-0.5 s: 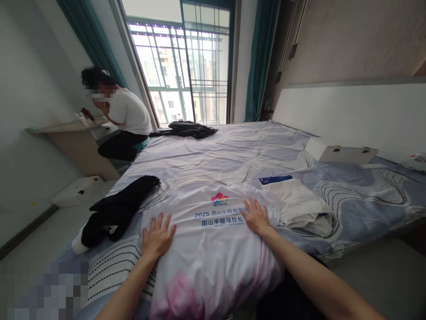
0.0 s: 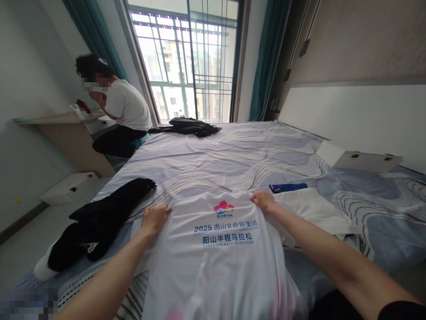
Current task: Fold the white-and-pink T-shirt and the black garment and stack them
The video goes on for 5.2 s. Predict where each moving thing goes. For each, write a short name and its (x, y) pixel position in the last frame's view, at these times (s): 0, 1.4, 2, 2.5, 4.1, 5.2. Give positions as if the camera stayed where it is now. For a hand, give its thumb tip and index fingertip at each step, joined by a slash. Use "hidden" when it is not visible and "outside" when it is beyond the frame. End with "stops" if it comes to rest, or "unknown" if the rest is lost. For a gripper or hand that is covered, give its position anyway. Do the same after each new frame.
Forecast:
white-and-pink T-shirt: (218, 262) (215, 252) (214, 259) (213, 253) (209, 241) (208, 230)
black garment with white trim: (97, 222) (97, 222) (97, 222) (97, 222) (83, 215) (93, 215)
left hand: (168, 208)/(167, 208) (169, 303)/(157, 303) outside (196, 317)/(192, 287) (127, 195)/(115, 194) (162, 188)/(157, 189)
right hand: (251, 198)/(254, 196) (271, 265)/(273, 258) (298, 254)/(296, 259) (248, 295)/(245, 266) (260, 224)/(261, 211) (244, 177)/(247, 176)

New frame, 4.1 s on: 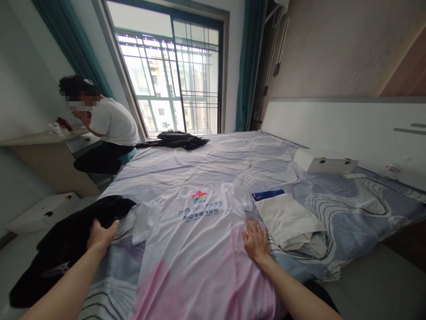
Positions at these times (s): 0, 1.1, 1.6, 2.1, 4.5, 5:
white-and-pink T-shirt: (198, 253) (199, 242) (197, 236) (200, 241) (204, 268) (205, 265)
black garment with white trim: (70, 242) (79, 241) stops
left hand: (117, 216)/(104, 216) (152, 205)/(147, 207) (185, 200)/(186, 191) (172, 219)/(170, 211) unknown
right hand: (245, 232)/(246, 219) (230, 188)/(233, 186) (198, 198)/(198, 189) (227, 205)/(229, 196) (280, 288)/(283, 299) outside

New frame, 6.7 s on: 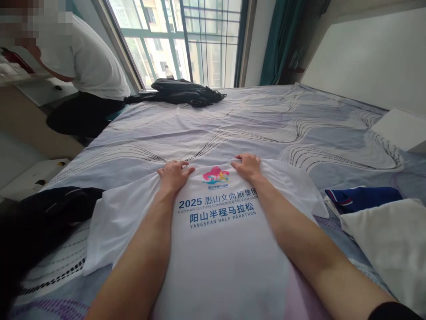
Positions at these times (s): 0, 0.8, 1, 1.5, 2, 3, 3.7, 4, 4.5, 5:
white-and-pink T-shirt: (220, 258) (217, 253) (222, 253) (229, 263) (231, 265) hidden (226, 275) (224, 273) (216, 276) (213, 279)
left hand: (190, 166)/(187, 164) (208, 166)/(207, 156) (199, 168)/(197, 159) (186, 190)/(183, 178) (167, 213)/(165, 197) stops
right hand: (232, 162)/(234, 159) (206, 172)/(207, 159) (229, 166)/(233, 156) (279, 166)/(284, 159) (308, 176)/(313, 175) unknown

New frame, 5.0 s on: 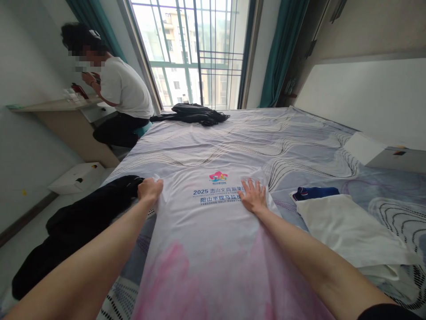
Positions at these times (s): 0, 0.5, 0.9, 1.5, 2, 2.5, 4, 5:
white-and-pink T-shirt: (213, 240) (219, 241) (219, 234) (220, 226) (221, 224) (225, 260) (223, 258) (220, 250)
left hand: (161, 181)/(156, 184) (197, 189)/(192, 181) (187, 178)/(186, 175) (183, 162)/(179, 163) (170, 168)/(168, 170) (142, 286)/(147, 282) (181, 237)/(179, 221) (177, 197)/(176, 201)

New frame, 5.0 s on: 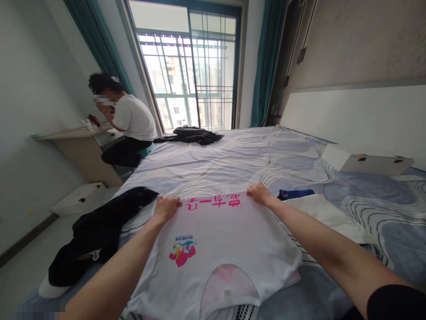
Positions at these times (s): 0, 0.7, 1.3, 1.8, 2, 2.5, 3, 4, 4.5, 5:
white-and-pink T-shirt: (216, 249) (220, 256) (221, 255) (222, 255) (220, 254) (219, 256) (219, 258) (220, 256) (243, 245) (253, 248)
left hand: (179, 202)/(178, 206) (156, 289)/(156, 290) (220, 242)/(218, 227) (192, 248)/(186, 233) (184, 251)/(179, 236) (181, 250)/(172, 236) (171, 249)/(147, 243) (164, 258)/(165, 250) (186, 272)/(189, 240) (221, 248)/(216, 237)
right hand: (249, 192)/(249, 195) (287, 260)/(281, 265) (215, 247)/(214, 228) (255, 234)/(256, 220) (256, 232)/(259, 218) (219, 244)/(223, 227) (271, 229)/(272, 216) (163, 274)/(166, 252) (245, 233)/(241, 224) unknown

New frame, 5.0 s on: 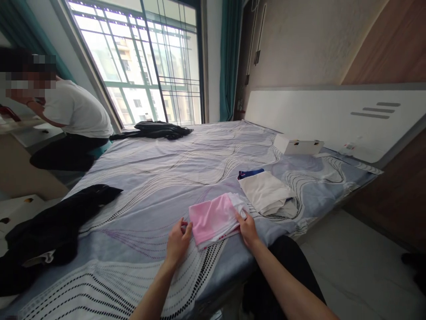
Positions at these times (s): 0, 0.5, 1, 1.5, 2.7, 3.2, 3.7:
white-and-pink T-shirt: (216, 219) (221, 214) (218, 216) (220, 215) (216, 219) (218, 217) (261, 190)
left hand: (188, 223)/(185, 217) (215, 213)/(215, 200) (198, 208)/(197, 205) (194, 206)/(196, 207) (196, 218)/(188, 210) (192, 217)/(193, 214) (193, 219)/(193, 212)

